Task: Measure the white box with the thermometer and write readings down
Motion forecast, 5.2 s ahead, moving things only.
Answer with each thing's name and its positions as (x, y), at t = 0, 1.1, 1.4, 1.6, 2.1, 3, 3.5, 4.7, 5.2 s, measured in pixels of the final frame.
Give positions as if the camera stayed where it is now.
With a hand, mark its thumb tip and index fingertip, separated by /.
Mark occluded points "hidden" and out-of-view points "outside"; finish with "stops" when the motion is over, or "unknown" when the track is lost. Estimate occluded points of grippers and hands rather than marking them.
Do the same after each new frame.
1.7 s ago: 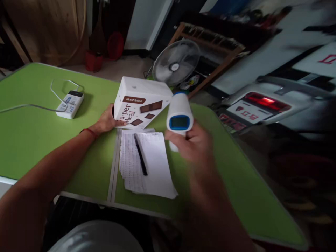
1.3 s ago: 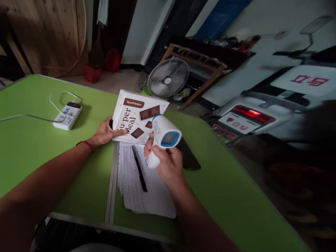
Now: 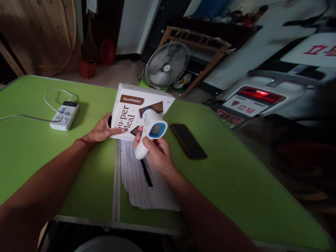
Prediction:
white and blue infrared thermometer: (150, 131) (161, 142) (160, 142) (165, 142) stops
black pen: (145, 171) (145, 171) (145, 171) (145, 171) (155, 152) (166, 154) stops
left hand: (126, 132)/(120, 118) (125, 128)/(119, 111) (127, 131)/(113, 109) (129, 136)/(107, 110) unknown
right hand: (138, 137)/(137, 132) (156, 150)/(160, 147) (159, 149)/(161, 142) (138, 155)/(141, 150) (153, 139)/(147, 132) (142, 149)/(142, 148) stops

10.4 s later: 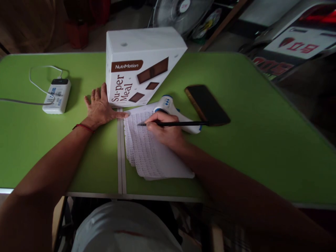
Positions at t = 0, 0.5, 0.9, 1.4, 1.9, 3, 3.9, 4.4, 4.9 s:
white Super Meal box: (142, 69) (142, 69) (142, 69) (142, 69) (142, 69) (142, 69) (142, 69) (144, 73) (148, 78)
white and blue infrared thermometer: (173, 111) (173, 111) (173, 111) (173, 111) (173, 111) (173, 111) (173, 111) (173, 111) (196, 84)
black pen: (172, 124) (175, 125) (175, 124) (176, 123) (174, 124) (174, 124) (178, 124) (149, 141) (149, 141)
right hand: (146, 125)/(146, 126) (147, 124)/(147, 125) (148, 123)/(148, 125) (149, 123)/(150, 125) (147, 124)/(147, 125) (147, 124)/(148, 126) (149, 118)/(147, 120) (160, 118)/(145, 110) (173, 109)/(180, 98)

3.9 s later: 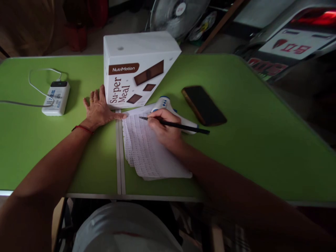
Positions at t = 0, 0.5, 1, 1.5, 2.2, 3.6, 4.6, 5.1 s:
white Super Meal box: (138, 72) (140, 77) (143, 82) (146, 88) (148, 88) (148, 89) (132, 76) (137, 75)
white and blue infrared thermometer: (170, 109) (170, 109) (190, 86) (172, 104) (170, 102) (169, 104) (167, 112) (169, 115)
black pen: (174, 125) (147, 142) (147, 142) (147, 142) (147, 142) (147, 142) (147, 142) (143, 135)
right hand: (147, 119)/(145, 121) (158, 119)/(143, 111) (170, 110)/(177, 99) (147, 120)/(152, 122) (146, 115)/(146, 117) (146, 116)/(145, 117) (162, 121)/(166, 118) (138, 137)/(132, 134)

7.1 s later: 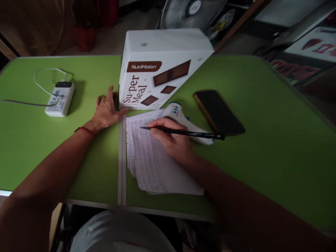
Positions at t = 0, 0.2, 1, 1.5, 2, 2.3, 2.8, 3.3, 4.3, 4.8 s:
left hand: (136, 113)/(116, 86) (139, 120)/(117, 87) (141, 129)/(122, 94) stops

